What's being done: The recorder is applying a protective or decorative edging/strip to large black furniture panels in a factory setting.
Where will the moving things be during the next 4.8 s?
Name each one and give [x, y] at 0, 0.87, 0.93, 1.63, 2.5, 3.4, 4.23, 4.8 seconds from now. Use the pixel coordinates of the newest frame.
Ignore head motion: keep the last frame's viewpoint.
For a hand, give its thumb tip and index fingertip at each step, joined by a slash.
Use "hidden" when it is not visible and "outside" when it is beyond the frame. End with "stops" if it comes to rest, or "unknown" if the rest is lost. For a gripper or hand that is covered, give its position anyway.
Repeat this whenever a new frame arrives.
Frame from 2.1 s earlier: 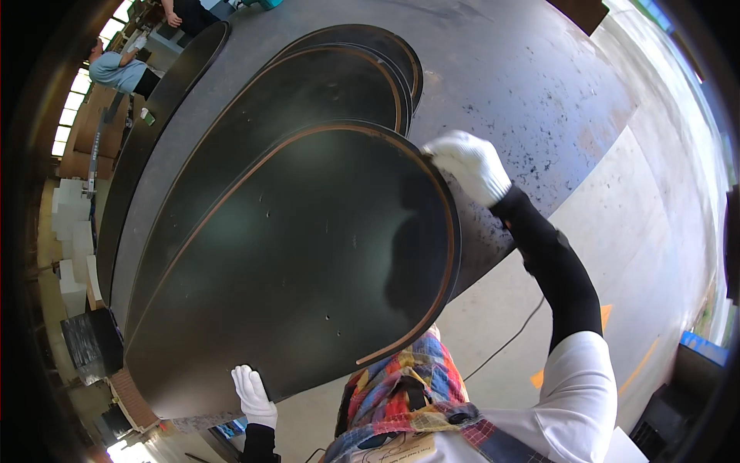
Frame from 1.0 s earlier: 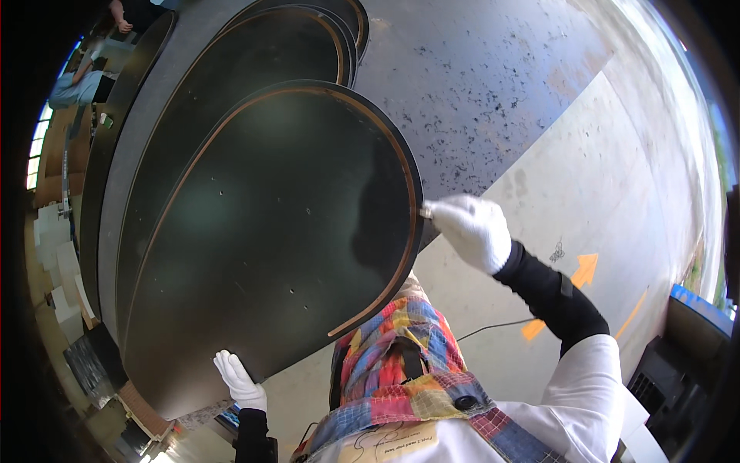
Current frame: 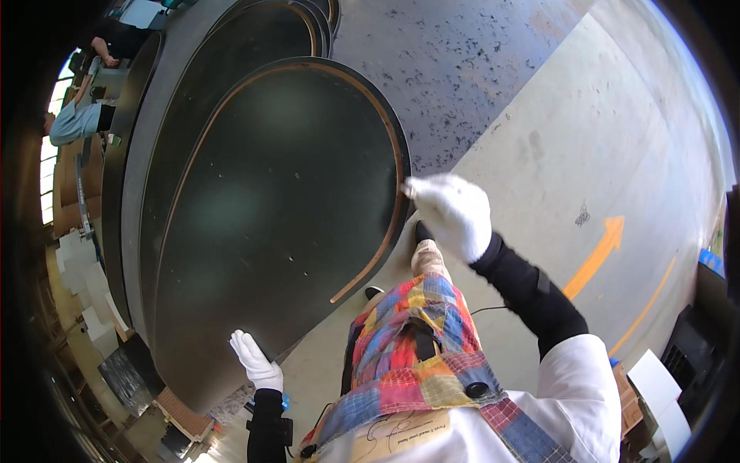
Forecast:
small metal utility knife: [407, 189] [484, 199] [478, 191] [321, 58] [335, 65] [330, 69] [329, 66] [322, 66]
left hand: [259, 354]/[245, 334] [350, 96]/[356, 67] [318, 85]/[318, 57] [225, 153]/[204, 135] unknown
right hand: [423, 202]/[409, 186] [484, 213]/[487, 199] [479, 204]/[482, 190] [336, 54]/[328, 54] [352, 66]/[340, 63] [345, 71]/[333, 65] [356, 58]/[336, 61] [340, 65]/[330, 65]

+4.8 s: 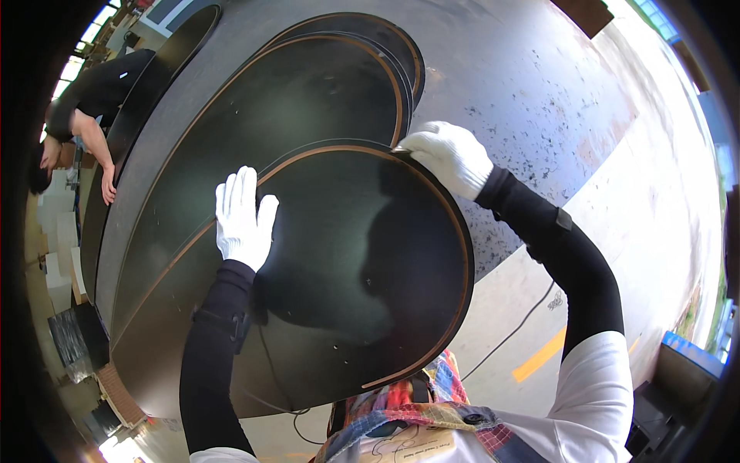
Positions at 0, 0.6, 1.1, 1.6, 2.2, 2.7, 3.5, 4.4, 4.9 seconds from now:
small metal utility knife: [401, 149] [448, 190] [464, 220] [474, 261] [477, 300] [463, 303] [477, 287] [359, 364] [502, 214]
left hand: [270, 200]/[249, 170] [269, 198]/[249, 170] [264, 196]/[248, 168] [262, 189]/[252, 162] [319, 386]/[313, 364] [296, 381]/[300, 366] stops
right hand: [419, 156]/[409, 151] [459, 201]/[453, 192] [473, 231]/[468, 222] [477, 277]/[476, 265] [475, 311]/[478, 304] [462, 313]/[463, 308] [466, 308]/[468, 300] [376, 371]/[371, 365] [501, 230]/[502, 216]

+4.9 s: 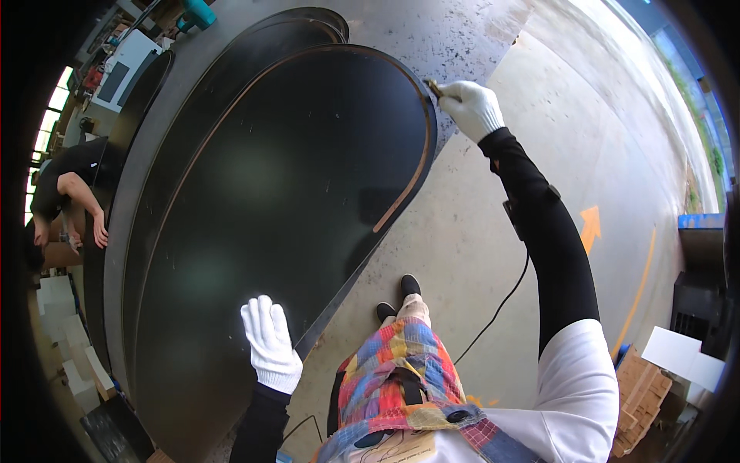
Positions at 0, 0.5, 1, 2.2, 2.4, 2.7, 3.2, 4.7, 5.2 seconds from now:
small metal utility knife: [434, 89] [413, 194] [418, 190] [377, 225] [320, 299] [336, 279] [330, 281] [256, 355] [282, 315]
left hand: [278, 341]/[274, 304] [277, 349]/[270, 311] [276, 350]/[270, 313] [274, 344]/[269, 308] [273, 354]/[266, 321] [227, 414]/[210, 396] [219, 418]/[196, 408] [218, 418]/[195, 407] [213, 420]/[194, 408]
right hand: [439, 102]/[436, 94] [441, 189]/[418, 180] [436, 196]/[431, 190] [396, 241]/[386, 226] [348, 304]/[330, 291] [349, 296]/[335, 284] [330, 294]/[338, 294] [274, 365]/[268, 357] [299, 329]/[292, 317]

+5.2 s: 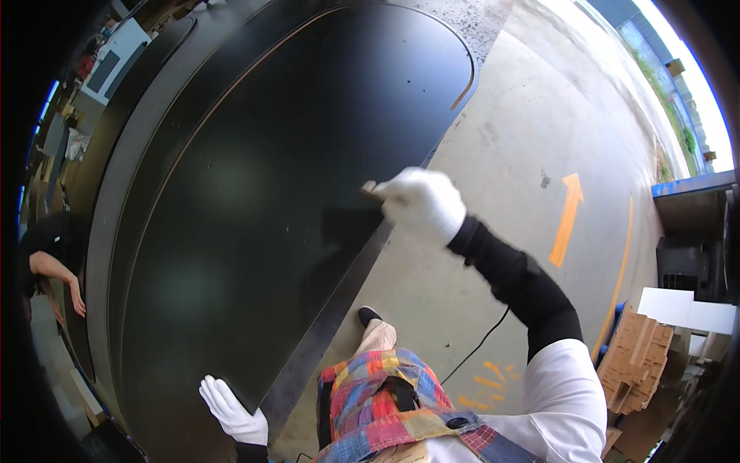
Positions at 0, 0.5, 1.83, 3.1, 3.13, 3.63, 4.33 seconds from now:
small metal utility knife: [371, 189] [465, 103] [255, 355] [410, 143] [401, 157] [332, 246] [282, 324]
left hand: [240, 399]/[216, 380] [244, 395]/[221, 379] [238, 372]/[210, 348] [226, 403]/[207, 385] [226, 403]/[207, 386] [227, 402]/[205, 380] [223, 436]/[207, 420]
right hand: [392, 201]/[384, 190] [467, 115]/[459, 104] [271, 353]/[274, 349] [413, 154]/[420, 152] [402, 161]/[410, 161] [334, 271]/[328, 266] [290, 337]/[284, 328]

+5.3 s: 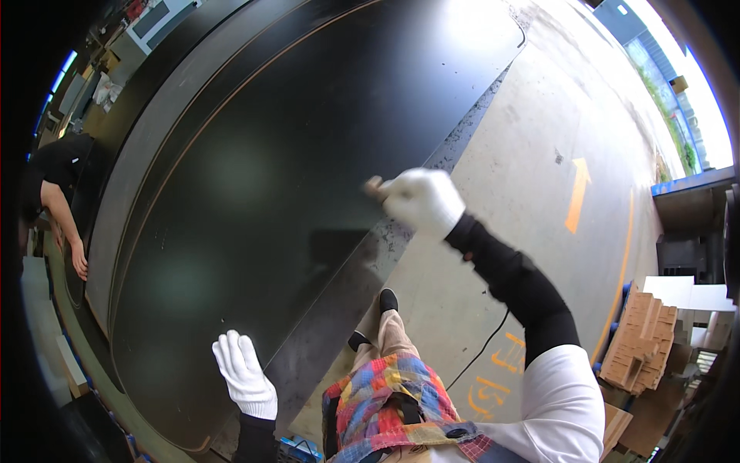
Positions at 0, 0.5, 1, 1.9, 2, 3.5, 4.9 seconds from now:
small metal utility knife: [373, 188] [444, 135] [433, 163] [290, 365] [287, 365] [358, 250] [274, 379]
left hand: [247, 364]/[242, 337] [246, 371]/[238, 341] [257, 359]/[252, 330] [242, 425]/[221, 405] [241, 424]/[222, 403] [237, 425]/[221, 408] [240, 421]/[225, 401]
right hand: [396, 196]/[389, 190] [441, 151]/[441, 147] [430, 176]/[426, 168] [306, 374]/[297, 365] [301, 378]/[293, 369] [379, 268]/[372, 259] [295, 385]/[291, 382]

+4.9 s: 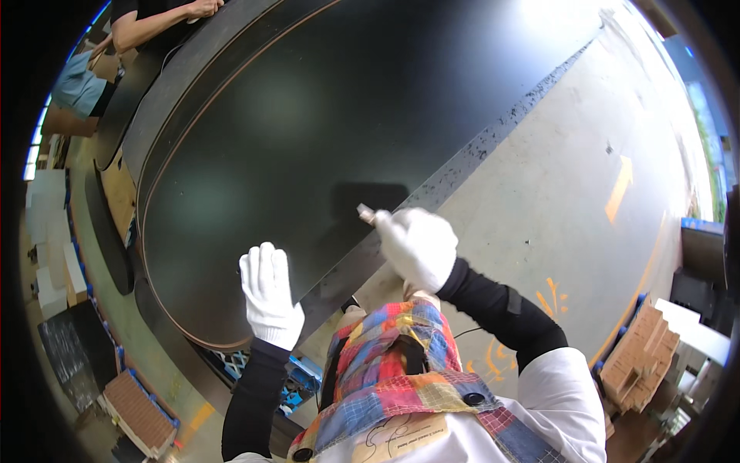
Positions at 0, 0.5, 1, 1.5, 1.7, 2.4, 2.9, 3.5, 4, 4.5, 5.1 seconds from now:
small metal utility knife: [368, 214] [370, 214] [344, 234] [344, 233] [267, 311] [328, 248] [374, 197] [484, 116] [486, 146] [383, 229] [346, 252]
left hand: [283, 290]/[280, 249] [242, 328]/[233, 300] [238, 323]/[233, 297] [242, 317]/[236, 294] [244, 311]/[239, 294] [244, 318]/[236, 295] [239, 327]/[230, 299] [237, 328]/[224, 304] [340, 291]/[343, 260] [242, 358]/[238, 342] [192, 293]/[195, 292]
right hand: [392, 224]/[390, 219] [385, 228]/[377, 218] [355, 243]/[355, 248] [347, 249]/[353, 249] [282, 321]/[278, 314] [342, 264]/[340, 253] [388, 213]/[387, 202] [489, 129]/[489, 122] [490, 153]/[487, 147] [393, 245]/[390, 230] [347, 266]/[342, 259]

